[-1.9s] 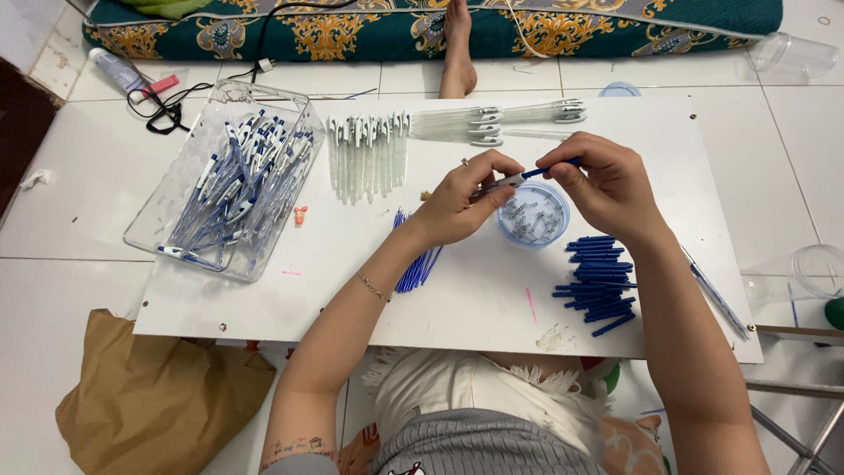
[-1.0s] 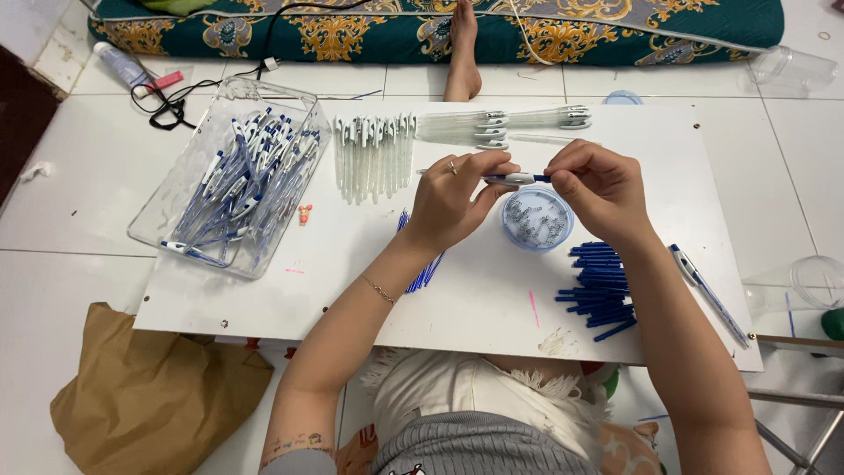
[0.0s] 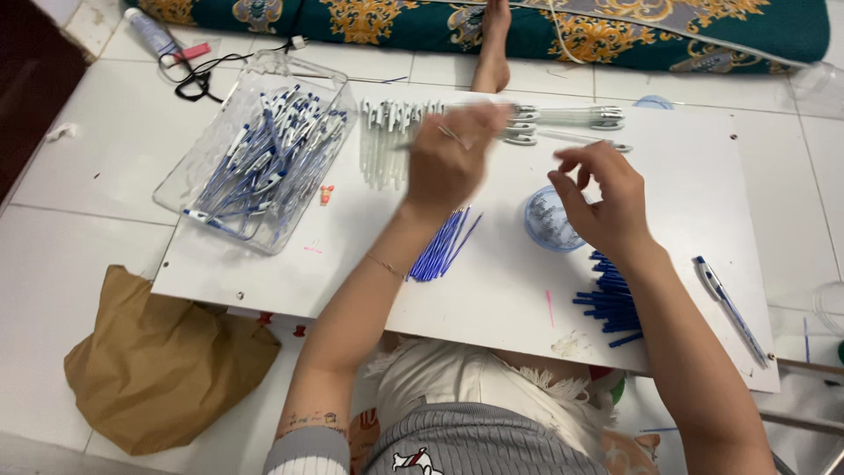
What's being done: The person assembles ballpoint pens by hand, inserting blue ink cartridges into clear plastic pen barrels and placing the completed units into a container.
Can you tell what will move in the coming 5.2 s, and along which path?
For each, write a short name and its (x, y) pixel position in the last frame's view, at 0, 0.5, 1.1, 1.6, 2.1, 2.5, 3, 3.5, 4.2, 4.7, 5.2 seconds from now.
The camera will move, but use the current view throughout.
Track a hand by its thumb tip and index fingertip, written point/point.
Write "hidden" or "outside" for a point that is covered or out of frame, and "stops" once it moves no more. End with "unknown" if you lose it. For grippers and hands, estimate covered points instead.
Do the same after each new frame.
thin blue ink cartridge: hidden hidden hidden hidden (531, 171) (526, 174) (529, 181) (536, 174) (539, 179) (541, 181) (545, 184)
small metal spring: hidden hidden hidden (563, 202) (568, 178) (563, 180) (558, 184) (557, 181) (566, 170) stops
left hand: (488, 120)/(510, 106) (341, 112)/(333, 85) (471, 225)/(467, 230) (483, 197)/(475, 215) (552, 184)/(552, 184) (555, 194)/(552, 181) (553, 182)/(550, 186) (557, 188)/(552, 182) (557, 201)/(550, 188) (554, 206)/(550, 187) (555, 213)/(552, 193)
right hand: (552, 170)/(554, 157) (556, 218)/(548, 210) (563, 206)/(566, 207) (575, 211)/(566, 201) (579, 182)/(573, 171) (576, 180)/(571, 172) (575, 189)/(570, 188) (562, 182)/(561, 178) (583, 154)/(591, 140) (571, 168)/(580, 148) (577, 164)/(584, 146)

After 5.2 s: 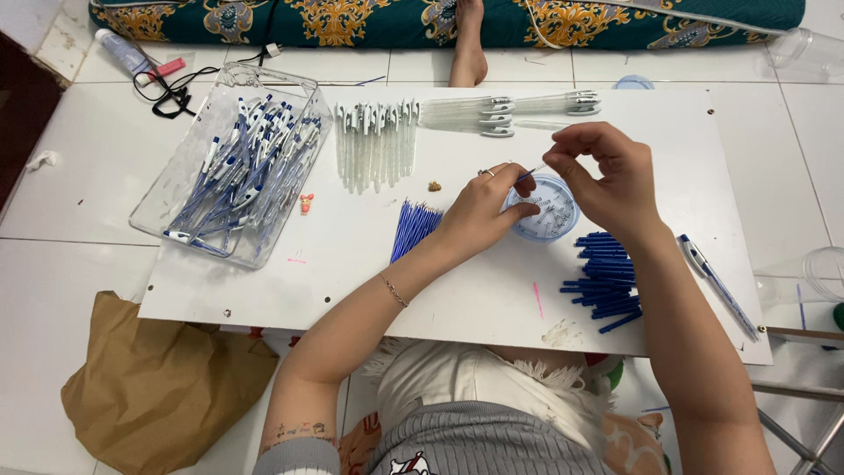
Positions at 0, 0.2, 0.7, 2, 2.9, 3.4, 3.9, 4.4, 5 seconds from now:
thin blue ink cartridge: (522, 177) (518, 176) (519, 173) (557, 160) (520, 103) (484, 101) (485, 95) hidden hidden
clear pen barrel with white clip: (547, 125) (547, 125) (572, 154) (533, 175) (515, 182) (487, 187) (482, 191) (502, 183) (514, 181)
dark blue pen plunger: hidden hidden hidden hidden hidden (610, 207) (605, 205) (616, 139) (590, 151)
left hand: (535, 206)/(530, 186) (539, 203)/(528, 182) (517, 174)/(521, 177) (528, 166)/(545, 157) (518, 166)/(521, 138) (496, 148)/(497, 145) (494, 141)/(497, 150) (509, 179)/(531, 157) (537, 184)/(547, 152)
right hand: (551, 156)/(556, 136) (532, 168)/(532, 142) (572, 160)/(577, 133) (586, 236)/(575, 217) (615, 239)/(602, 239) (611, 207)/(602, 213) (609, 204)/(601, 208) (619, 141)/(609, 131) (601, 144)/(593, 143)

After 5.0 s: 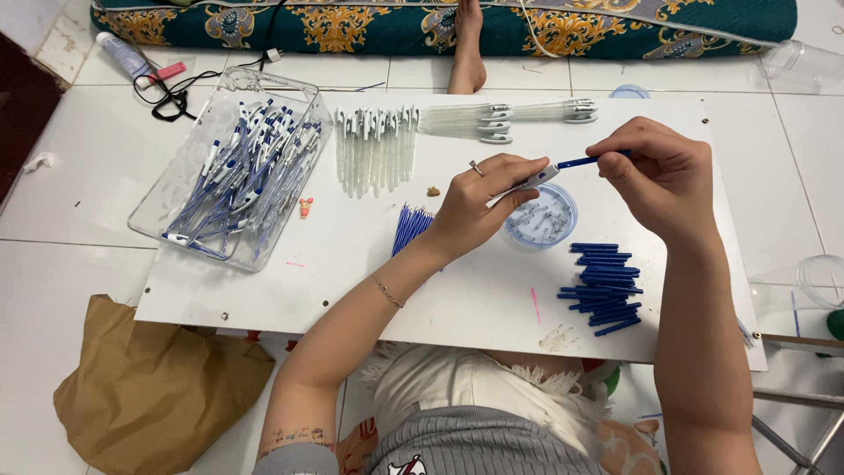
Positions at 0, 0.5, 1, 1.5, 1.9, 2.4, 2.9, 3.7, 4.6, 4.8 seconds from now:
clear pen barrel with white clip: (514, 190) (508, 186) (501, 179) (479, 157) hidden hidden hidden hidden hidden hidden
dark blue pen plunger: (588, 160) (573, 174) (567, 169) (538, 148) hidden hidden hidden hidden hidden hidden
left hand: (536, 192)/(545, 160) (521, 182)/(539, 167) (518, 174)/(518, 157) (500, 149)/(520, 141) (252, 132)/(236, 126) (472, 225)/(457, 220) (476, 212)/(463, 209) (525, 205)/(524, 200) (520, 219)/(520, 209) (523, 218)/(513, 215)
right hand: (598, 153)/(591, 152) (575, 175)/(572, 168) (576, 172)/(578, 165) (552, 174)/(554, 143) (538, 214)/(525, 196) (542, 205)/(539, 197) (544, 197)/(536, 181) (536, 205)/(530, 177) (543, 193)/(543, 160) (539, 192)/(533, 161)

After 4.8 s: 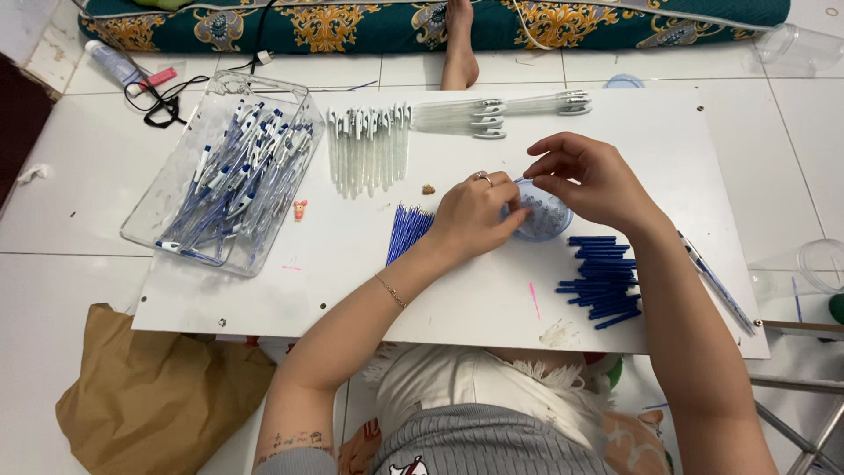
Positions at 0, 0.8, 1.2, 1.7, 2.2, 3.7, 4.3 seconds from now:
bunch of clear pen barrels: (549, 104) (549, 104) (549, 104) (549, 104) (553, 131) (561, 148) (561, 148)
clear pen barrel with white clip: hidden hidden hidden hidden hidden (528, 192) (506, 185)
left hand: (522, 213)/(512, 210) (518, 209)/(498, 217) (519, 209)/(501, 215) (501, 184)/(506, 180) (499, 186)/(505, 184) (528, 187)/(536, 164) (498, 154)/(522, 152)
right hand: (537, 186)/(531, 154) (529, 188)/(522, 167) (526, 191)/(519, 169) (546, 115)/(541, 83) (563, 141)/(560, 124) (549, 193)/(555, 218) (591, 239)/(589, 240)

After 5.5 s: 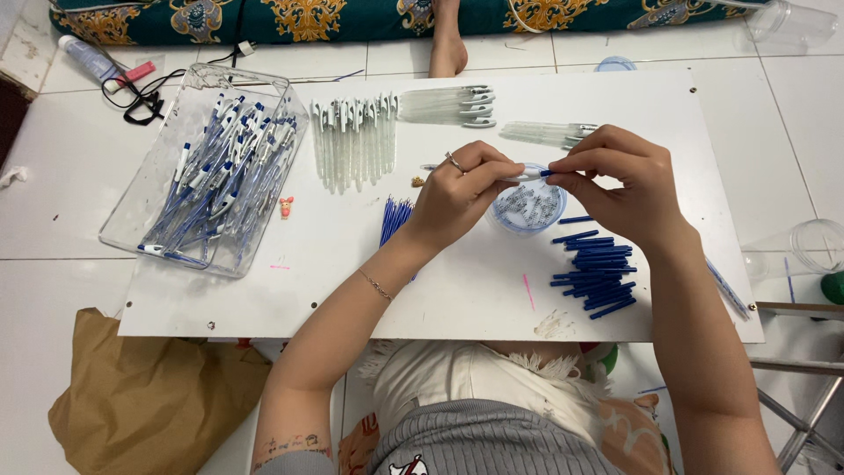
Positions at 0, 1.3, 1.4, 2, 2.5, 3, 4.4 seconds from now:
clear pen barrel with white clip: (491, 170) (481, 174) (478, 171) (477, 171) (411, 134) hidden hidden
left hand: (515, 174)/(519, 174) (509, 173)/(512, 153) (503, 170)/(506, 149) (503, 172)/(507, 147) (426, 121)/(447, 108) (273, 144)/(249, 104) (493, 186)/(495, 191)
right hand: (551, 167)/(554, 168) (544, 171)/(538, 164) (551, 167)/(551, 161) (544, 168)/(542, 167) (542, 166)/(536, 157) (532, 199)/(526, 183) (538, 175)/(530, 174)

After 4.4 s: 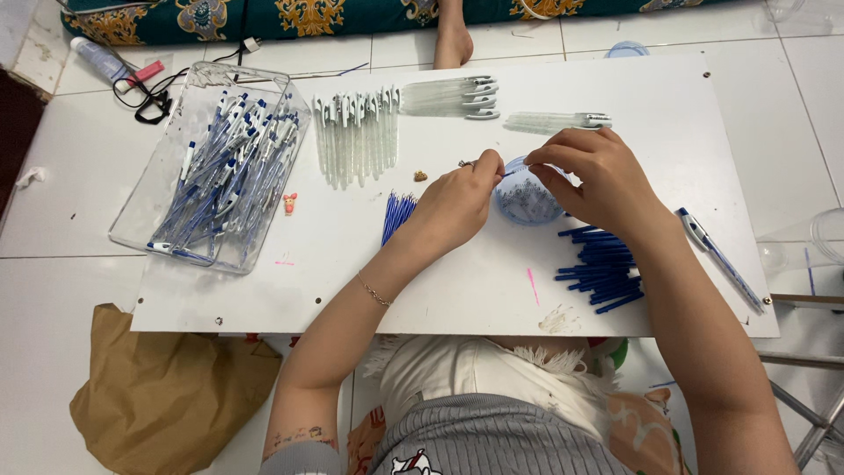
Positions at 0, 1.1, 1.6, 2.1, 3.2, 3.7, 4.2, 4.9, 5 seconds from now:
clear pen barrel with white clip: hidden (602, 102) (541, 143) (502, 157) (469, 166) (470, 169) (460, 162) (457, 156) (412, 132)
dark blue pen plunger: hidden (582, 213) (582, 213) (586, 210) (564, 169) (543, 171) (541, 162) (525, 162) hidden
left hand: (491, 176)/(493, 182) (497, 165)/(499, 170) (512, 194)/(528, 149) (500, 146)/(510, 134) (517, 171)/(514, 169) (516, 171)/(516, 170) (509, 168)/(493, 143) (506, 158)/(511, 146) (450, 118)/(454, 117)
right hand: (536, 164)/(527, 163) (585, 115)/(582, 105) (537, 142)/(539, 159) (596, 214)/(590, 212) (554, 170)/(556, 167) (534, 180)/(532, 168) (554, 160)/(557, 166) (531, 166)/(533, 154) (543, 156)/(541, 147)

